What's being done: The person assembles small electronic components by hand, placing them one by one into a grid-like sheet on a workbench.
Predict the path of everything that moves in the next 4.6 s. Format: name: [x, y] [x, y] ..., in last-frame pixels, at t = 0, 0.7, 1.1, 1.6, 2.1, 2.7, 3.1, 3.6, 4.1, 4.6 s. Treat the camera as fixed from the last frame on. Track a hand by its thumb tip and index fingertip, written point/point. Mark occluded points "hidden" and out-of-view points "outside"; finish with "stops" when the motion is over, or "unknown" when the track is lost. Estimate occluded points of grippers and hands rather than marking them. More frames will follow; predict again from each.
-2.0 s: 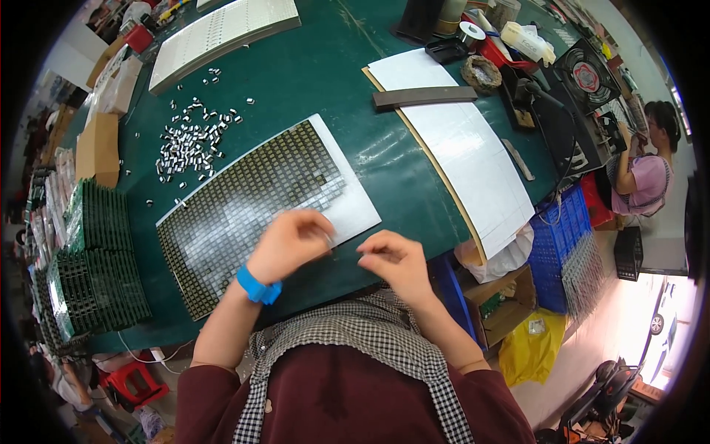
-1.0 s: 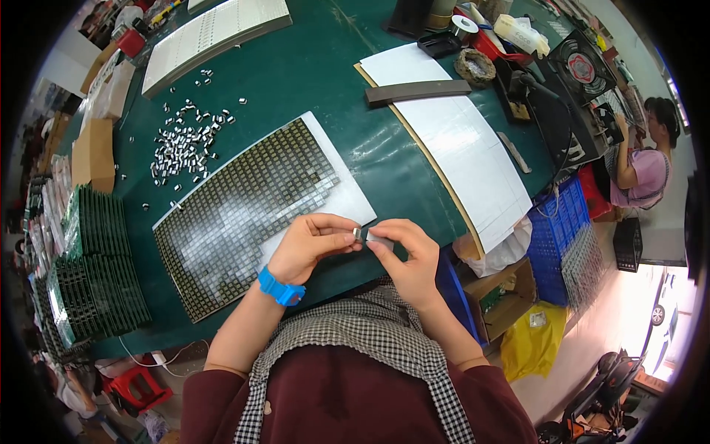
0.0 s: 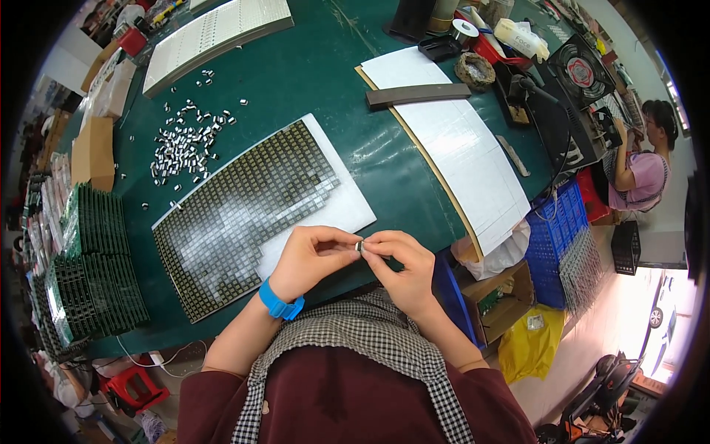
gray adhesive strip: [368, 250] [374, 234] [380, 232] [375, 245] [374, 249] [379, 230] [380, 230] [367, 244] [367, 248] [379, 230]
left hand: [354, 253]/[358, 242] [320, 198]/[318, 193] [327, 204]/[328, 206] [350, 239]/[356, 234] [352, 242]/[356, 239] [300, 193]/[305, 181] [324, 220]/[323, 219] [344, 241]/[349, 236] [346, 244]/[350, 241] [258, 185]/[256, 173]
right hand: [369, 252]/[369, 242] [375, 240]/[373, 230] [381, 237]/[379, 228] [369, 248]/[373, 232] [365, 251]/[367, 237] [380, 233]/[378, 222] [377, 238]/[378, 222] [360, 248]/[362, 222] [363, 250]/[365, 225] [381, 236]/[379, 227]

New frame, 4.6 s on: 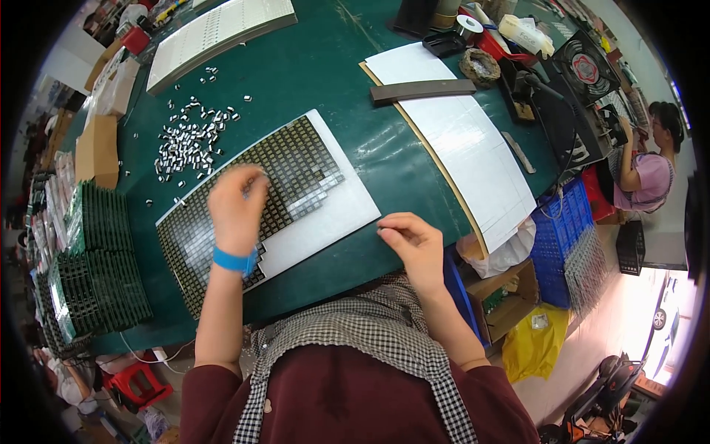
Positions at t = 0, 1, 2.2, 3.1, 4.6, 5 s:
gray adhesive strip: [382, 226] [371, 237] [357, 252] [364, 238] [367, 233] [369, 234]
small square component: hidden [344, 227] [336, 246] hidden hidden hidden
left hand: [261, 182]/[258, 170] [336, 225]/[338, 217] [323, 242]/[330, 232] [329, 233]/[331, 223] [281, 196]/[281, 180] [305, 213]/[305, 213]
right hand: [384, 233]/[382, 224] [369, 244]/[371, 232] [356, 258]/[355, 246] [364, 243]/[364, 231] [368, 238]/[366, 227] [366, 240]/[367, 226]

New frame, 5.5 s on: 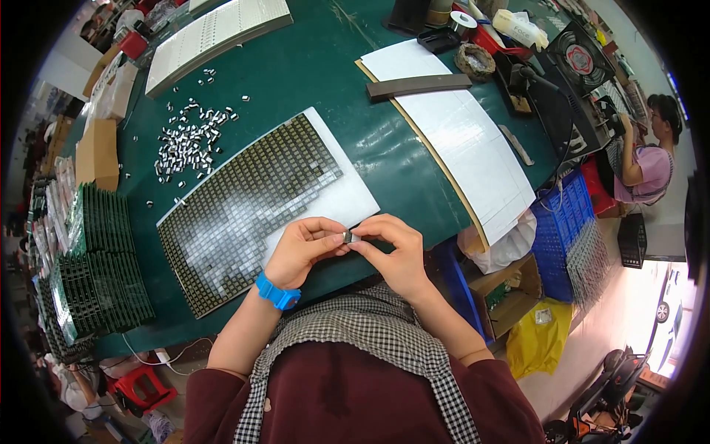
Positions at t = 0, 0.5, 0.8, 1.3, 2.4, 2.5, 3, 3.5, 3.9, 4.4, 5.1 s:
gray adhesive strip: [357, 239] [358, 241] [355, 245] [354, 246] [360, 234] [363, 233] [361, 235] [365, 230] [367, 226] [369, 228] [362, 240]
small square component: [347, 238] [350, 238] [349, 244] [321, 236] hidden hidden hidden hidden hidden hidden hidden
small square component: hidden hidden hidden hidden [352, 230] [353, 231] [355, 234] [348, 246] hidden hidden hidden
left hand: [338, 235]/[344, 229] [343, 237]/[346, 235] [343, 242]/[345, 240] [317, 240]/[321, 231] [341, 229]/[348, 223] [340, 230]/[350, 223] [345, 235]/[352, 228] [345, 248]/[348, 237] [284, 186]/[284, 172] [311, 212]/[312, 209] [350, 234]/[352, 217]
right hand: [356, 243]/[358, 230] [354, 244]/[358, 234] [355, 248]/[358, 237] [353, 253]/[350, 241] [361, 238]/[365, 218] [363, 238]/[367, 218] [363, 239]/[363, 217] [354, 248]/[347, 230] [367, 229]/[370, 217] [368, 233]/[373, 212] [359, 245]/[367, 218]

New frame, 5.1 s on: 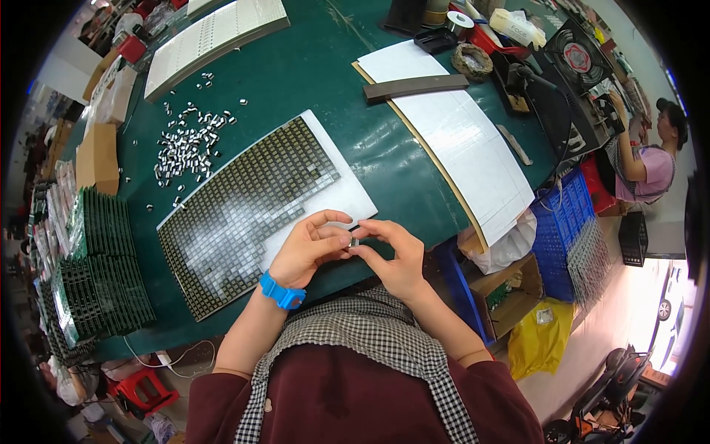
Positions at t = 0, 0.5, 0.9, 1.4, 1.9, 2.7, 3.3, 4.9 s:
small square component: [353, 242] [255, 170] hidden hidden hidden hidden hidden hidden
left hand: [346, 237]/[348, 219] [253, 178]/[253, 167] [161, 187]/[148, 182] [139, 151]/[127, 162] [170, 104]/[170, 97] [228, 84]/[221, 82] [246, 54]/[236, 58] [196, 208]/[192, 191]
right hand: [356, 247]/[362, 221] [370, 229]/[372, 211] [383, 222]/[381, 214] [390, 221]/[387, 217] [391, 223]/[389, 221] [382, 226]/[382, 222] [375, 229]/[376, 225] [377, 213]/[377, 211]

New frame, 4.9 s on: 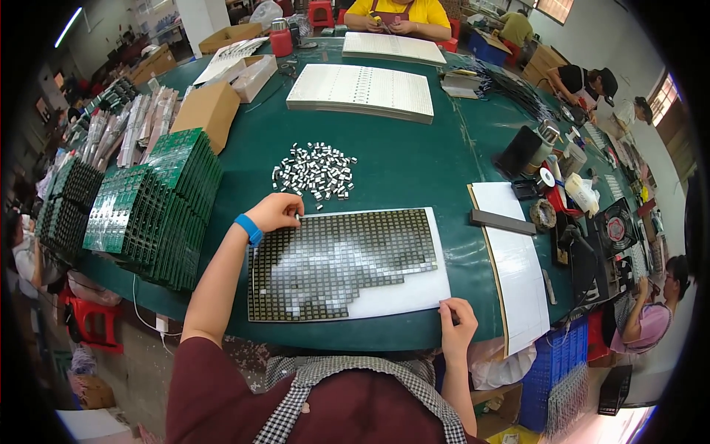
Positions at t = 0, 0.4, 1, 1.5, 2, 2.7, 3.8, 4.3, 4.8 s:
left hand: [295, 226]/[298, 210] [295, 209]/[292, 195] [326, 193]/[335, 184] [289, 184]/[282, 177] [346, 178]/[349, 171] [401, 300]/[410, 295] [508, 333]/[524, 327] unknown
right hand: [443, 304]/[444, 303] [442, 304]/[442, 302] [441, 305]/[442, 303] [443, 304]/[443, 302] [448, 311]/[448, 309] [528, 342]/[520, 341] [522, 342]/[519, 325] [523, 337]/[513, 337] [522, 340]/[515, 327]

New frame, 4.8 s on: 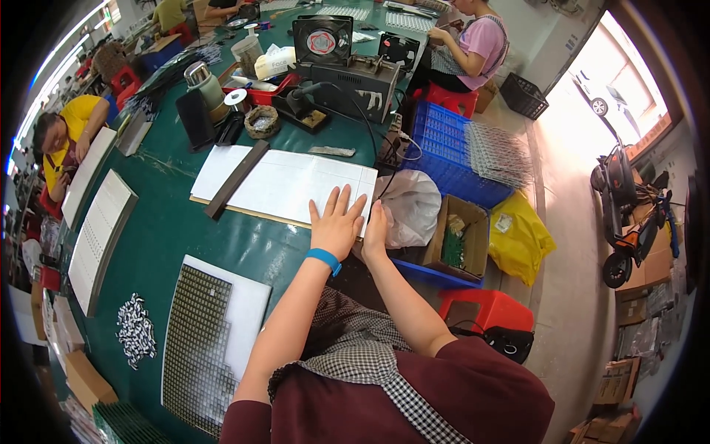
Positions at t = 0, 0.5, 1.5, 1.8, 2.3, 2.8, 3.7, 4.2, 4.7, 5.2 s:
gray adhesive strip: hidden hidden [306, 266] [300, 271] [294, 277] [277, 317] [277, 341] [279, 317] [276, 328] [275, 335]
small square component: hidden hidden hidden hidden hidden [265, 323] [270, 345] hidden hidden hidden
right hand: [378, 201]/[362, 200] [378, 202]/[365, 199] [303, 236]/[292, 251] [294, 241]/[286, 257] [285, 253]/[276, 266] [273, 321]/[265, 312] [276, 343]/[270, 337] [279, 320]/[274, 314] [276, 334]/[267, 323] [276, 340]/[266, 330]

